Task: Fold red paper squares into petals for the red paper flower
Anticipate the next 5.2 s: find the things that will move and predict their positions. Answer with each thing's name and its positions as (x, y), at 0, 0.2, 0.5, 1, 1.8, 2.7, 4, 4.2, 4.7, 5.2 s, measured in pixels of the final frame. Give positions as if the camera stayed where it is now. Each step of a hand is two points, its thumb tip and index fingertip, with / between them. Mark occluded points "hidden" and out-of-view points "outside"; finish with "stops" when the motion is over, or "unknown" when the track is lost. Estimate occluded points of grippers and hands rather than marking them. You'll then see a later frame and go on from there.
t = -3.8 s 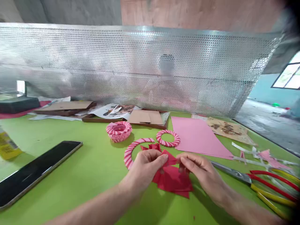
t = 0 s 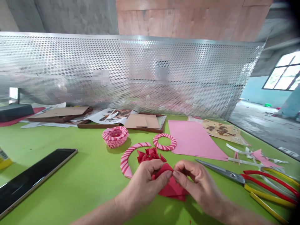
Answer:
red paper petal: (167, 170) (167, 169) (167, 170) (167, 168) (169, 169) (170, 162) (172, 161) (173, 161) (175, 165) (170, 161)
left hand: (172, 171)/(169, 184) (172, 171)/(170, 186) (172, 171)/(169, 186) (172, 170)/(171, 177) (173, 168)/(171, 181) (167, 163)/(163, 177) (170, 166)/(168, 179) (169, 166)/(167, 180) (171, 170)/(170, 181) (166, 166)/(163, 175)
right hand: (174, 171)/(179, 183) (175, 172)/(180, 183) (174, 172)/(177, 182) (174, 170)/(180, 181) (174, 172)/(179, 183) (178, 177)/(174, 172) (173, 173)/(172, 174) (174, 172)/(179, 172) (169, 171)/(176, 144) (180, 169)/(177, 147)

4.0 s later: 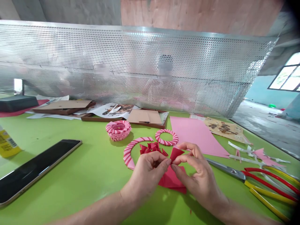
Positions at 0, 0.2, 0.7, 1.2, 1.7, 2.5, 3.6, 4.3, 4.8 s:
red paper petal: (175, 155) (175, 155) (177, 159) (173, 155) (178, 164) (174, 159) (177, 162) (172, 162) (172, 163)
left hand: (173, 159)/(170, 171) (172, 159)/(170, 172) (173, 163)/(172, 173) (168, 159)/(166, 167) (171, 168)/(170, 175) (173, 167)/(173, 175) (172, 166)/(171, 171) (169, 162)/(169, 169) (171, 159)/(170, 169)
right hand: (175, 166)/(174, 167) (176, 165)/(182, 165) (172, 164)/(179, 138) (183, 162)/(181, 141) (181, 174)/(175, 172) (175, 166)/(177, 169) (177, 162)/(176, 148) (175, 162)/(180, 171) (173, 165)/(181, 177)

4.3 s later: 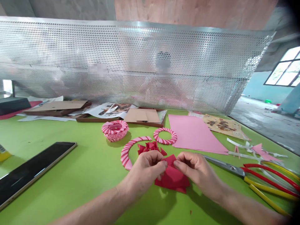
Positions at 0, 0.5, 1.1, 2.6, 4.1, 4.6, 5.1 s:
red paper petal: (170, 162) (170, 163) (171, 168) (173, 163) (170, 164) stops
left hand: (168, 163)/(167, 170) (169, 159)/(168, 170) (174, 171)/(170, 183) (175, 166)/(174, 176) (168, 171)/(170, 178) (173, 171)/(174, 179) (171, 168)/(172, 176)
right hand: (174, 162)/(179, 172) (171, 166)/(180, 178) (172, 166)/(173, 171) (173, 163)/(172, 164) (176, 170)/(170, 169) (175, 169)/(171, 168) (178, 167)/(171, 161)

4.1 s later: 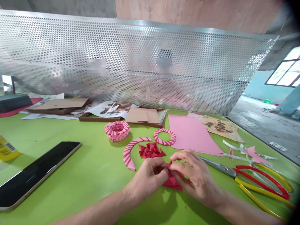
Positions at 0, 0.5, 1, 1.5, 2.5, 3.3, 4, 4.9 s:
left hand: (168, 172)/(169, 178) (172, 172)/(173, 179) (170, 169)/(171, 176) (172, 168)/(175, 177) (171, 165)/(173, 178) (172, 165)/(173, 173) (170, 163)/(169, 174) (168, 165)/(175, 175)
right hand: (175, 172)/(170, 171) (174, 170)/(170, 169) (177, 168)/(171, 163) (172, 163)/(172, 166) (175, 169)/(170, 167) (178, 164)/(169, 157) (177, 165)/(170, 155) (175, 172)/(165, 159)

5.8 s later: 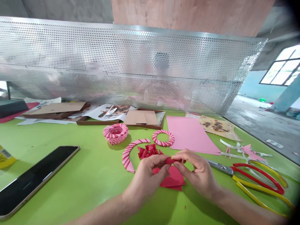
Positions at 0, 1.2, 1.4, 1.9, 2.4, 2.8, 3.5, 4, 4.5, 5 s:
red paper petal: (169, 161) (165, 164) (166, 165) (167, 167) (166, 167) (166, 168) (167, 167) (169, 170) stops
left hand: (171, 165)/(176, 163) (164, 168)/(170, 174) (164, 169)/(170, 171) (161, 172)/(171, 169) (163, 172)/(172, 171) (164, 172)/(170, 174) (168, 170)/(174, 176) (164, 172)/(173, 172) (165, 173)/(169, 183) (166, 177)/(169, 186)
right hand: (176, 165)/(171, 161) (171, 170)/(167, 161) (175, 166)/(170, 168) (170, 167)/(169, 173) (170, 166)/(170, 173) (172, 169)/(170, 176) (171, 171)/(168, 169) (171, 175)/(168, 171) (176, 172)/(170, 175) (174, 172)/(172, 178)

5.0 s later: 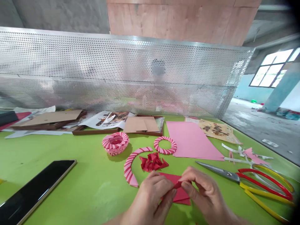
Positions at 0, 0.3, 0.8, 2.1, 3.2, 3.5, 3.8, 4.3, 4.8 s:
red paper petal: (177, 185) (177, 184) (176, 185) (167, 185) hidden hidden hidden hidden hidden
red paper square: (178, 192) (178, 192) (178, 192) (178, 192) (178, 189) (185, 176) (183, 171) (176, 166) (170, 171)
left hand: (175, 192)/(179, 202) (176, 189)/(173, 206) (174, 188)/(176, 200) (172, 183)/(177, 186) (164, 177)/(169, 185) (166, 180)/(170, 191) (164, 176)/(170, 177) (166, 170)/(167, 179) (169, 175)/(175, 175)
right hand: (182, 184)/(181, 191) (184, 181)/(182, 192) (181, 183)/(182, 192) (174, 200)/(176, 194) (177, 198)/(182, 201) (186, 172)/(183, 175) (183, 156)/(182, 158) (181, 164)/(181, 165) (175, 191)/(169, 187)

